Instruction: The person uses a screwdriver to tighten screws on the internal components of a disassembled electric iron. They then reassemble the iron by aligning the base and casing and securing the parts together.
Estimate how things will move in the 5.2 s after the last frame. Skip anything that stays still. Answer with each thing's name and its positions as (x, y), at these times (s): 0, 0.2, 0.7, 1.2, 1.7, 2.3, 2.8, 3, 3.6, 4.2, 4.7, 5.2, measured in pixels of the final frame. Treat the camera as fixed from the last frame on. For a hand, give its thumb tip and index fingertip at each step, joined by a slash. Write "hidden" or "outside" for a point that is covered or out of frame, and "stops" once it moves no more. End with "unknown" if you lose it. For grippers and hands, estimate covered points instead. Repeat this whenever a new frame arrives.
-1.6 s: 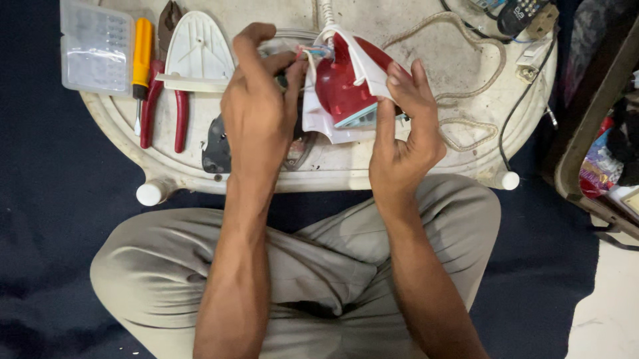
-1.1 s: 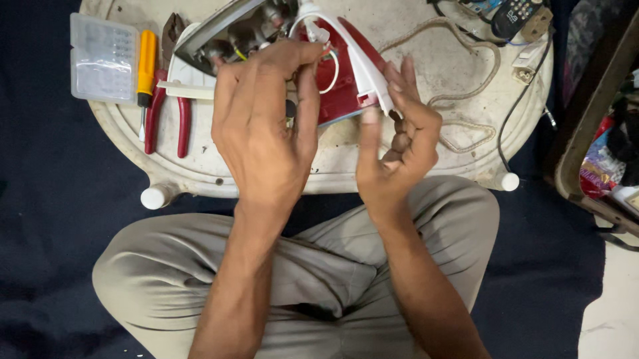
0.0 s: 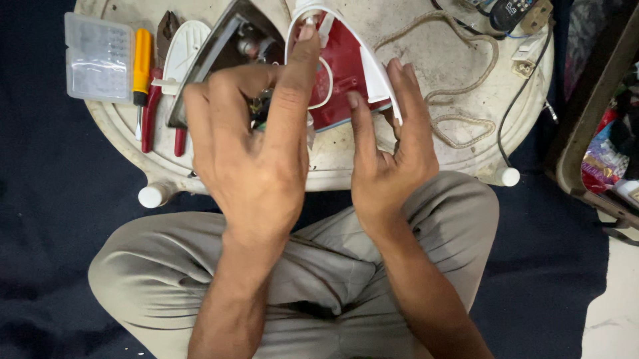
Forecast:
red and white iron casing: (344, 68) (357, 61) (348, 61) (354, 69) (366, 46) (352, 59) (351, 51) (360, 43) (371, 32) (367, 33) (380, 34) (380, 32)
grey metal iron soleplate base: (232, 62) (239, 64) (245, 102) (243, 103) (254, 120) (275, 116) (289, 101) (299, 94) (298, 81) (290, 72) (314, 105) (303, 83)
green and black precision screwdriver: (258, 124) (259, 119) (289, 150) (234, 203) (299, 154) (313, 147) (228, 159) (188, 165) (223, 137) (221, 145) (223, 148) (228, 146)
left hand: (288, 106)/(306, 47) (284, 103)/(304, 39) (322, 91)/(297, 95) (327, 96)/(306, 100) (338, 120)/(303, 121) (332, 123)/(344, 103) (330, 134)/(354, 96) (343, 144)/(363, 95) (333, 132)/(353, 97) (339, 113)/(363, 76) (349, 99)/(363, 58) (341, 115)/(365, 75)
right hand: (355, 100)/(394, 69) (369, 99)/(401, 73) (360, 96)/(399, 77) (363, 101)/(398, 88) (374, 97)/(411, 93) (363, 133)/(364, 108) (340, 116)/(336, 111) (364, 110)/(347, 107) (376, 96)/(352, 97) (330, 110)/(355, 85) (345, 100)/(363, 79) (349, 97)/(370, 73)

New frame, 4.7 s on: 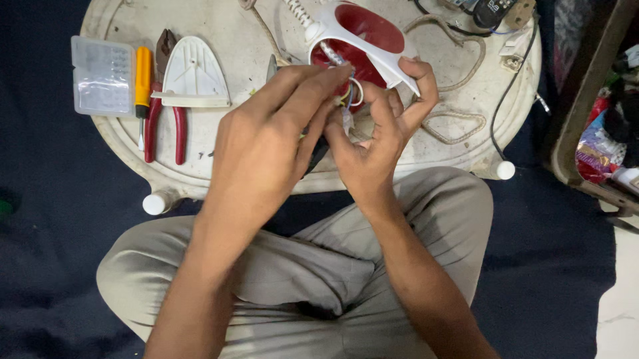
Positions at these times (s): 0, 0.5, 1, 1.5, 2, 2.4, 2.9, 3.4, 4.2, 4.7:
red and white iron casing: (361, 48) (361, 46) (360, 52) (365, 49) (361, 50) (360, 45) (353, 65) (329, 65) (305, 63) (297, 88)
grey metal iron soleplate base: (300, 115) (285, 95) (274, 90) (291, 113) (319, 132) (336, 145) (364, 175) (347, 182) (335, 181) (324, 177)
green and black precision screwdriver: (211, 155) (219, 154) (215, 147) (186, 168) (220, 211) (240, 188) (261, 162) (279, 140) (261, 124) (247, 125)
left hand: (327, 107)/(335, 68) (324, 123)/(341, 84) (339, 123)/(348, 73) (321, 179)/(273, 47) (372, 183)/(271, 80) (393, 191)/(294, 117) (303, 117)/(304, 133) (308, 122)/(307, 131) (283, 102)/(263, 103) (279, 102)/(261, 114)
right hand: (335, 110)/(348, 90) (338, 107)/(354, 84) (344, 111)/(353, 84) (348, 91)/(354, 85) (358, 84)/(361, 78) (367, 87)/(364, 81) (358, 110)/(362, 98) (351, 136)/(350, 114) (343, 132)/(340, 122) (326, 142)/(331, 119)

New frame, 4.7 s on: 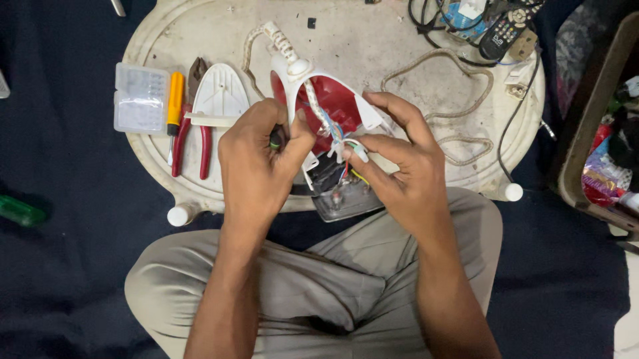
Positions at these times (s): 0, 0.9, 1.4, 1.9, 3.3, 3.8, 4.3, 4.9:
red and white iron casing: (321, 108) (328, 99) (323, 94) (322, 93) (320, 90) (323, 91) (321, 97) (330, 95)
grey metal iron soleplate base: (347, 189) (336, 161) stops
green and black precision screwdriver: (276, 141) (281, 136) (255, 156) (229, 176) (226, 155) (226, 155) (203, 161) (228, 152)
left hand: (305, 120)/(288, 131) (320, 123)/(290, 103) (333, 142)/(335, 113) (346, 138)/(337, 115) (337, 121)/(327, 114) (334, 117)/(323, 110) (317, 131)/(320, 108) (327, 119)/(324, 108)
right hand: (346, 157)/(351, 136) (352, 132)/(357, 121) (342, 140)/(352, 127) (347, 143)/(355, 126) (342, 141)/(349, 130) (339, 140)/(344, 127) (340, 134)/(345, 122) (348, 134)/(357, 122)

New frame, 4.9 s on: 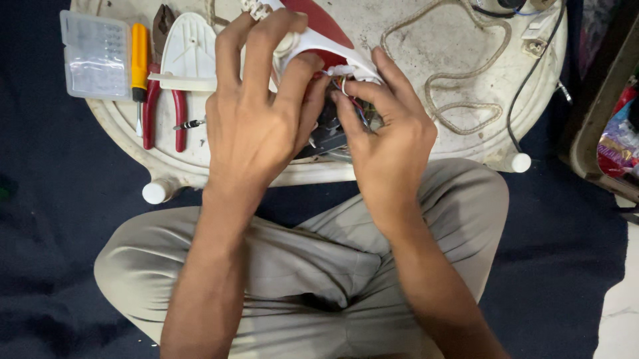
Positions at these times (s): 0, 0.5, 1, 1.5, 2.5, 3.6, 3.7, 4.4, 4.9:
red and white iron casing: (319, 50) (312, 53) (319, 59) (322, 92) (312, 73) (314, 61) (315, 60) (318, 58) (314, 45)
green and black precision screwdriver: (198, 123) (186, 131) (182, 117) hidden hidden (190, 151) (192, 147) (190, 147) (196, 147)
left hand: (316, 80)/(312, 66) (307, 90)/(300, 63) (306, 55)/(310, 25) (302, 70)/(292, 43) (332, 103)/(320, 70) (324, 79)/(305, 63) (327, 76)/(305, 63) (324, 70)/(305, 55) (319, 67)/(304, 53)
right hand: (341, 99)/(352, 83) (339, 99)/(345, 92) (338, 106)/(341, 100) (343, 123)/(355, 122) (345, 100)/(350, 88) (330, 110)/(350, 88) (335, 108)/(353, 88) (342, 101)/(351, 86) (335, 106)/(341, 87)

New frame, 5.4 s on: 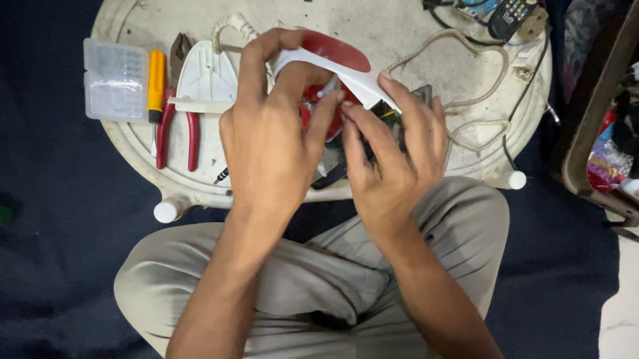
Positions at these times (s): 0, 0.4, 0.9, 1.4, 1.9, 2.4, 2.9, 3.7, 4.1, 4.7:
red and white iron casing: (327, 76) (325, 74) (324, 67) (324, 69) (324, 71) (326, 73) (324, 71) (339, 80) stops
green and black precision screwdriver: (224, 175) (214, 166) (213, 161) (204, 157) (227, 161) (221, 154) (222, 158) (216, 166) stops
left hand: (336, 89)/(317, 81) (335, 93)/(321, 87) (331, 95)/(324, 87) (326, 124)/(321, 88) (321, 105)/(319, 85) (314, 106)/(321, 88) (314, 108)/(319, 88) (333, 101)/(328, 93) (336, 102)/(328, 92) (330, 106)/(330, 91)
right hand: (345, 120)/(351, 107) (351, 115)/(355, 104) (348, 116)/(355, 102) (347, 114)/(353, 101) (347, 113)/(353, 100) (343, 116)/(350, 104) (335, 121)/(343, 97) (357, 116)/(382, 98) (359, 111)/(381, 91) (362, 108)/(369, 98)

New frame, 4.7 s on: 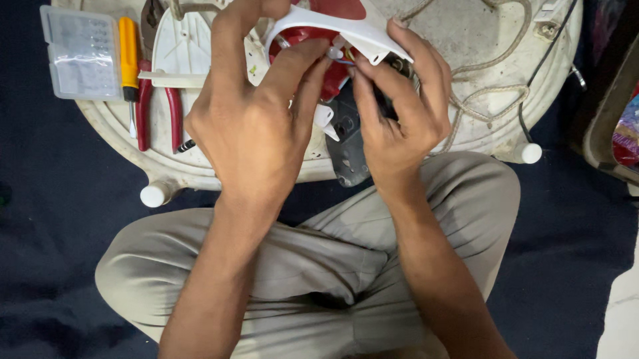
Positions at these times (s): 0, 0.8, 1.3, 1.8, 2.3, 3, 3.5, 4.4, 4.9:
red and white iron casing: (327, 42) (321, 40) (319, 37) (317, 34) (325, 43) (325, 34) (333, 37) (330, 37) (337, 33)
green and black precision screwdriver: (189, 145) (212, 157) (231, 152) (214, 132) (215, 131) (215, 130) (214, 135) (200, 122) (204, 132)
left hand: (317, 68)/(315, 48) (347, 60)/(321, 40) (335, 58)/(316, 48) (320, 38)/(305, 15) (331, 60)/(307, 46) (322, 42)/(300, 30) (325, 46)/(310, 36) (296, 70)/(310, 36) (300, 74)/(314, 33)
right hand: (357, 70)/(365, 58) (348, 75)/(354, 60) (343, 81)/(354, 70) (363, 56)/(381, 24) (369, 63)/(390, 53) (347, 77)/(363, 60) (342, 77)/(352, 64) (340, 69)/(347, 53) (329, 69)/(353, 53)

